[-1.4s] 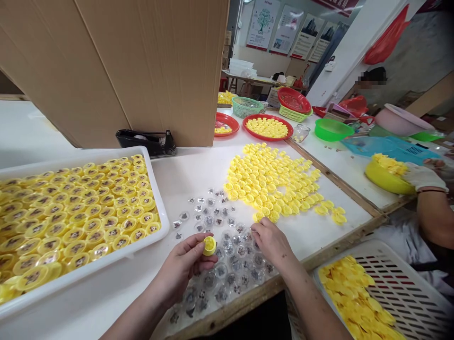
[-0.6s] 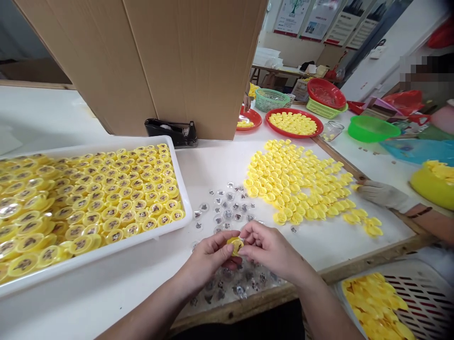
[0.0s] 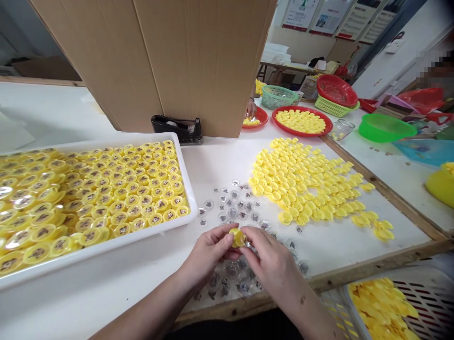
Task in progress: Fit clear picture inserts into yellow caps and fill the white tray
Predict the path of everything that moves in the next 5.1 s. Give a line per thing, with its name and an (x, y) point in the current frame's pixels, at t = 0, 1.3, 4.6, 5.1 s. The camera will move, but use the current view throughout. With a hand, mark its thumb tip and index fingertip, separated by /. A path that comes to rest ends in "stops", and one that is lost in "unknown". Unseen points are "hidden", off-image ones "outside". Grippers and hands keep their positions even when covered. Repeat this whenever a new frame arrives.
right hand: (247, 245)/(237, 234) (246, 249)/(241, 237) (294, 236)/(286, 236) (289, 230)/(284, 233)

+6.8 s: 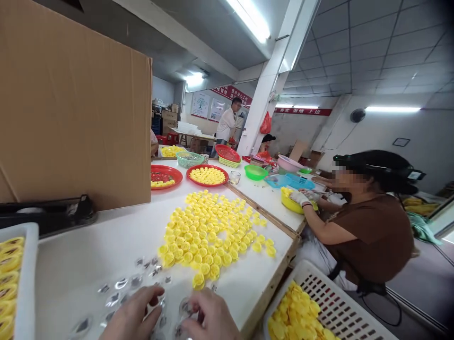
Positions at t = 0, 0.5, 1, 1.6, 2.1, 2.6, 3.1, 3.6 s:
yellow cap: (198, 280) (198, 280) (195, 276) outside outside outside outside outside
clear picture insert: hidden (215, 293) (214, 290) outside outside outside outside outside
left hand: (155, 305)/(162, 297) (182, 302)/(185, 282) (195, 285)/(197, 273) outside outside outside outside outside
right hand: (188, 328)/(186, 313) (215, 301)/(217, 291) (215, 306)/(217, 292) outside outside outside outside outside

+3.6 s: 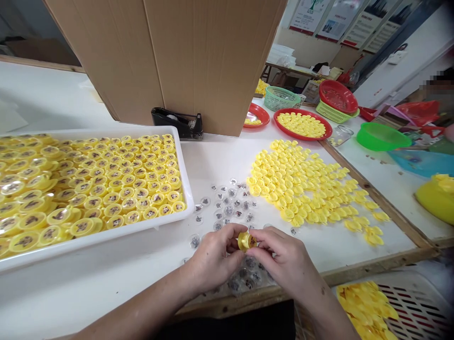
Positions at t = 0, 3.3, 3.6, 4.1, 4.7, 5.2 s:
yellow cap: hidden hidden hidden (291, 214) (278, 222) (281, 225)
left hand: (245, 252)/(251, 236) (175, 232)/(183, 223) (252, 229)/(256, 228) (275, 232)/(274, 226) (267, 223)/(264, 225) (267, 216)/(270, 219)
right hand: (254, 246)/(248, 238) (273, 231)/(268, 236) (281, 229)/(278, 232) (303, 215)/(297, 212) (282, 226)/(281, 219) (278, 233)/(278, 224)

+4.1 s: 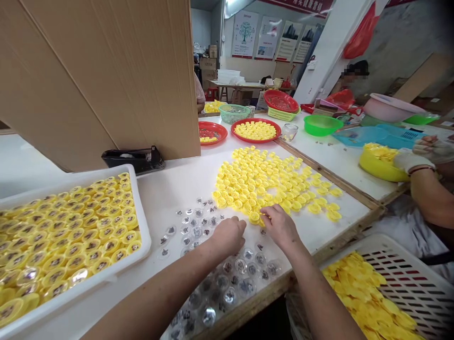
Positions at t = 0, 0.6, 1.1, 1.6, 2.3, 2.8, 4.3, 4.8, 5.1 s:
yellow cap: (254, 217) (243, 228) (238, 233) (242, 233) (242, 233) (241, 229) (194, 258) stops
clear picture insert: hidden hidden hidden hidden hidden (259, 240) (203, 256) (204, 261) (204, 261)
left hand: (241, 240)/(241, 233) (233, 234)/(232, 236) (226, 228)/(229, 229) (234, 226)/(236, 225) (234, 239)/(239, 223) (241, 235)/(243, 229) (196, 260)/(209, 244) (194, 267)/(207, 250) (193, 267)/(207, 250)
right hand: (263, 215)/(259, 213) (247, 232)/(245, 225) (238, 242)/(236, 232) (247, 237)/(247, 235) (243, 264)/(239, 268) (261, 241)/(255, 242) (207, 264)/(203, 255) stops

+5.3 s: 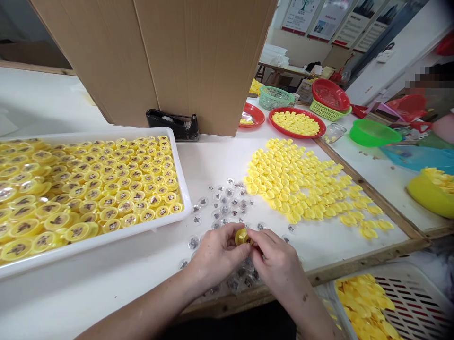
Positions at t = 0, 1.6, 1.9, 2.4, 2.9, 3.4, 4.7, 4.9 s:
yellow cap: (242, 236) (91, 216) hidden hidden hidden hidden hidden hidden
clear picture insert: (245, 238) (99, 212) hidden hidden hidden hidden hidden hidden
yellow cap: hidden hidden hidden hidden hidden (278, 210) (243, 240) (244, 238)
clear picture insert: hidden hidden hidden (264, 226) (288, 230) (297, 227) (249, 243) (249, 240)
left hand: (247, 245)/(249, 232) (102, 222)/(122, 212) (110, 218)/(121, 218) (138, 207)/(139, 198) (278, 212)/(281, 199) (276, 213)/(280, 209) (250, 255)/(242, 233) (251, 249)/(250, 229)

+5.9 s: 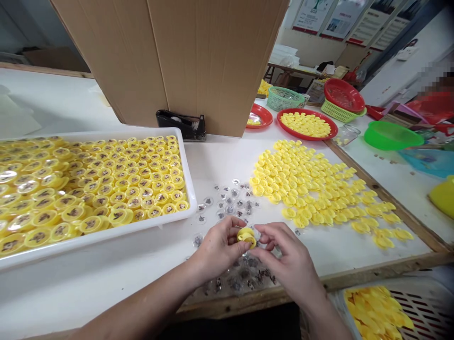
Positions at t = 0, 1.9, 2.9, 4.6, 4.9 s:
yellow cap: (246, 237) (63, 180) hidden hidden hidden
left hand: (255, 245)/(248, 229) (73, 188)/(78, 187) (284, 216)/(289, 207) unknown
right hand: (254, 246)/(253, 229) (267, 234)/(265, 224) (258, 238)/(258, 230) unknown

